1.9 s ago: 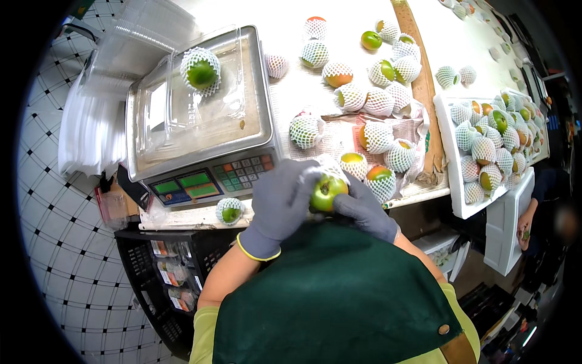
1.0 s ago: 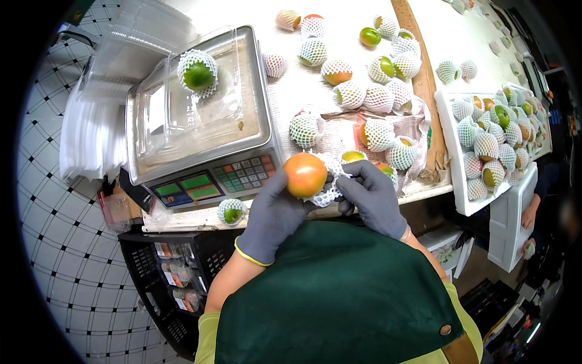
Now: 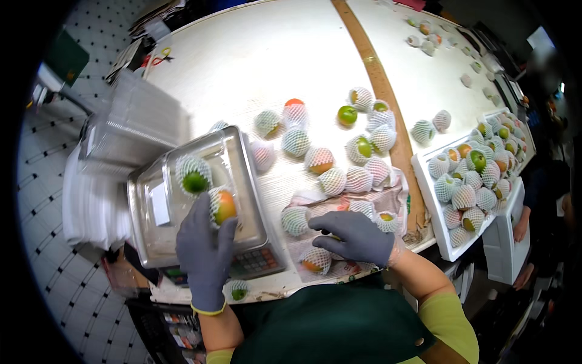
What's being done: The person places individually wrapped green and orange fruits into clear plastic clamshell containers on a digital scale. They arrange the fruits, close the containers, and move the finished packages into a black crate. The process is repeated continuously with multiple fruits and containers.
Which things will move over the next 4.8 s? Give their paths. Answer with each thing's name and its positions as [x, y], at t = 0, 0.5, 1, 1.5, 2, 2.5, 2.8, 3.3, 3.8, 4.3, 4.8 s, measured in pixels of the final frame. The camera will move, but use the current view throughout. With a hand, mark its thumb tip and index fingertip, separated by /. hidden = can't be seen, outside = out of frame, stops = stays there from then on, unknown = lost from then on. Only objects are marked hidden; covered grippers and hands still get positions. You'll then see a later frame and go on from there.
small orange tomato in foam net: [315, 261] [320, 259] [315, 258] [302, 273] [316, 261] stops
red-green tomato in foam net: [367, 252] [367, 252] [367, 252] [367, 252] [367, 252] [375, 257] [372, 260] [352, 261] [333, 263] [331, 263] [328, 258]
olive-green tomato in foam net: [380, 115] [379, 113] [383, 109] [328, 216] stops
left hand: [231, 221]/[205, 196] [319, 276]/[324, 254] [327, 267]/[315, 242] [291, 263]/[299, 252] [316, 271]/[312, 243] [365, 261]/[374, 241] [364, 265]/[369, 238] [356, 280]/[339, 237] [327, 272]/[325, 235] [311, 261]/[326, 240] [318, 257]/[317, 238]
right hand: [317, 244]/[313, 225] [375, 104]/[384, 97] [371, 115]/[380, 101] [366, 198]/[369, 176] [378, 235]/[379, 208] [379, 230]/[399, 200] [388, 237]/[405, 209] [365, 249]/[352, 234] [355, 252]/[351, 249] [358, 248]/[350, 247] [349, 256]/[347, 248]

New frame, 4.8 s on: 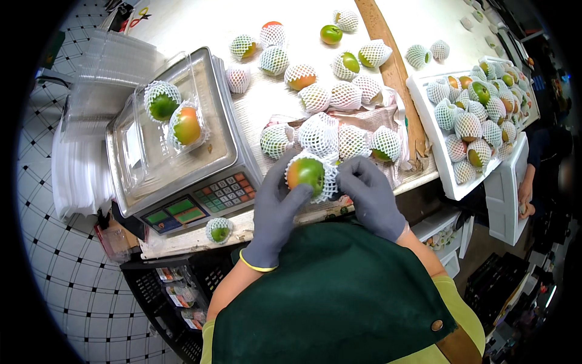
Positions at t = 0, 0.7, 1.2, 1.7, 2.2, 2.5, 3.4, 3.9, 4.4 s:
red-green tomato in foam net: [310, 177] [351, 113] hidden hidden hidden hidden hidden hidden hidden
orange tomato in foam net: [354, 143] [354, 143] [348, 144] [308, 173] [298, 192] [294, 190] [304, 178] [303, 175] [290, 179]
empty white foam net: [319, 134] [342, 118] [353, 110] [277, 89] stops
left hand: [301, 180]/[301, 160] [326, 200]/[328, 176] [315, 197]/[317, 184] [308, 182]/[305, 154] [285, 217]/[289, 170] [293, 207]/[283, 167] [270, 185]/[277, 179] [296, 195]/[279, 175] [297, 194]/[280, 163]
right hand: [338, 180]/[336, 172] [368, 106]/[351, 95] [356, 152]/[348, 124] [317, 201]/[311, 152] [318, 164]/[315, 165] [312, 183]/[314, 177] [326, 163]/[295, 161] [318, 175]/[298, 163] [305, 193]/[308, 167]

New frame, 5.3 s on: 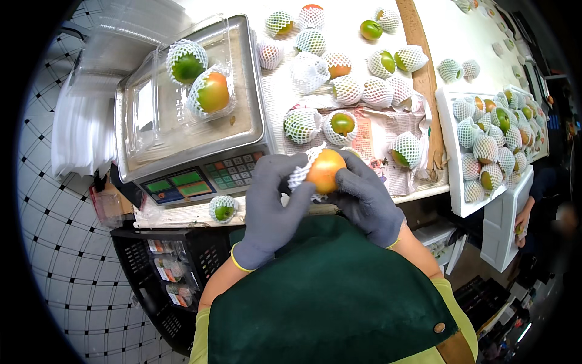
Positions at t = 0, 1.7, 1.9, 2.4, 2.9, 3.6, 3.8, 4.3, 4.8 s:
orange tomato in foam net: [322, 171] [174, 111] stops
green tomato in foam net: hidden hidden hidden hidden hidden [502, 160] [502, 160] [502, 160] [468, 129]
left hand: [310, 189]/[300, 160] [154, 155]/[147, 131] [111, 179]/[110, 163] [106, 169]/[108, 152] [200, 107]/[189, 79] [304, 146]/[310, 111] [298, 137]/[306, 106] [301, 141]/[307, 105] [329, 160]/[341, 129]
right hand: [338, 172]/[321, 155] [204, 111]/[194, 81] [306, 106]/[301, 81] [315, 184]/[308, 157] [316, 187]/[304, 165] [303, 184]/[307, 175] [306, 189]/[309, 177] [497, 168]/[514, 161] [467, 139]/[483, 121]

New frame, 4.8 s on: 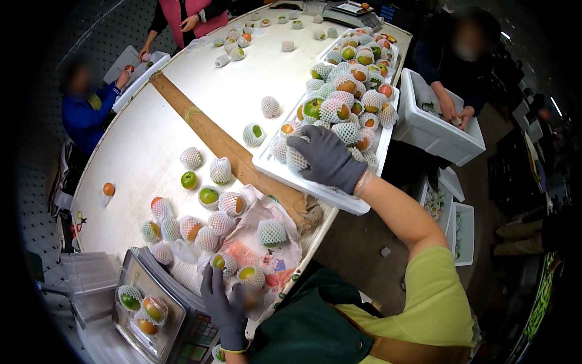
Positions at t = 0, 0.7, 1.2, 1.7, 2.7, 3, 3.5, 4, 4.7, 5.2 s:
green tomato in foam net: [129, 298] [129, 298] [129, 298] [129, 298] [129, 298] [129, 298] [129, 298] [129, 298] [129, 298] [135, 287]
large yellow-green tomato in foam net: [314, 108] [314, 108] [313, 110] [250, 155] [208, 280] [215, 281] [225, 299] [198, 286] [171, 260] [139, 264]
green tomato in foam net: [298, 157] [239, 282] [263, 256] hidden hidden hidden [268, 251] stops
left hand: [234, 287]/[218, 269] [251, 284]/[225, 266] [270, 257]/[255, 239] [261, 252]/[229, 226] [215, 295]/[193, 286] [202, 301]/[199, 289] [211, 302]/[198, 292] [215, 310]/[195, 297] [171, 310]/[156, 292] [141, 291]/[128, 290]
right hand: [302, 168]/[294, 142] [236, 287]/[228, 273] [313, 123]/[314, 101] [244, 126]/[245, 146] [218, 287]/[214, 271] [213, 277]/[213, 266] [235, 314]/[213, 276] [206, 281]/[195, 266] [164, 257]/[160, 249] [136, 281]/[128, 254]

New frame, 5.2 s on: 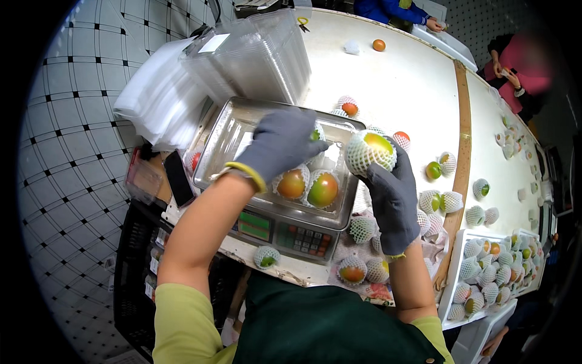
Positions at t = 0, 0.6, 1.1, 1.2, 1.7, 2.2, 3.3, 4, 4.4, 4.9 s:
green tomato in foam net: [312, 135] [250, 85] [223, 120] [219, 125] [207, 143] [207, 143] [207, 143] hidden hidden hidden
clear plastic clamshell container: [280, 159] [280, 159] [279, 158] [282, 156] [316, 154] [311, 124] hidden hidden hidden hidden
clear plastic clamshell container: hidden hidden hidden hidden hidden hidden hidden [239, 30] [220, 25] [244, 21]
large yellow-green tomato in foam net: [371, 153] [313, 148] [321, 147] [321, 147] hidden hidden hidden hidden hidden hidden
light green tomato in foam net: [431, 201] [431, 201] [415, 203] [419, 206] hidden hidden hidden [430, 199] stops
left hand: [318, 148]/[305, 126] [248, 92]/[230, 69] [233, 194]/[222, 140] [230, 191]/[223, 143] [337, 204]/[344, 164] [260, 180]/[223, 163] [176, 182]/[170, 165] [233, 20]/[219, 25] [187, 5]/[193, 20] [232, 35]/[235, 34]
right hand: [371, 167]/[381, 138] [322, 163]/[320, 120] [405, 217]/[418, 189] [412, 223]/[424, 193] [358, 128]/[358, 130] [350, 151]/[343, 144] [394, 236]/[390, 227] [436, 270]/[437, 265] [437, 254]/[441, 248] [333, 123]/[339, 95]

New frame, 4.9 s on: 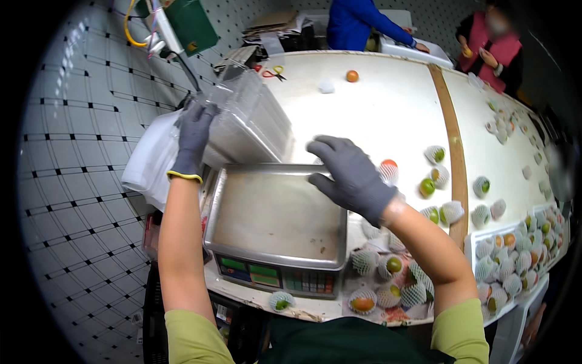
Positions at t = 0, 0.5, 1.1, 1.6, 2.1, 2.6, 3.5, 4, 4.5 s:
clear plastic clamshell container: [221, 91] [219, 120] [275, 211] stops
bright green tomato in foam net: [451, 213] [451, 213] [451, 213] [451, 213] [451, 213] [451, 213] [451, 213] [455, 211] [386, 276]
orange-olive tomato in foam net: [435, 238] [435, 238] [435, 238] [410, 264] [383, 284] [373, 284] [302, 227] [287, 223] [287, 223]
left hand: [213, 106]/[216, 104] [80, 162]/[87, 147] [316, 271]/[319, 252] [401, 296]/[400, 266] [366, 268]/[371, 269] [379, 298]/[368, 266] [300, 243]/[303, 211] [349, 269]/[357, 250] [371, 276]/[370, 265]
right hand: [314, 176]/[314, 149] [231, 141]/[237, 134] [445, 236]/[445, 219] [424, 265]/[415, 251] [403, 292]/[381, 276] [389, 291]/[386, 284] [396, 270]/[400, 252] [449, 216]/[457, 204] [397, 287]/[393, 262]

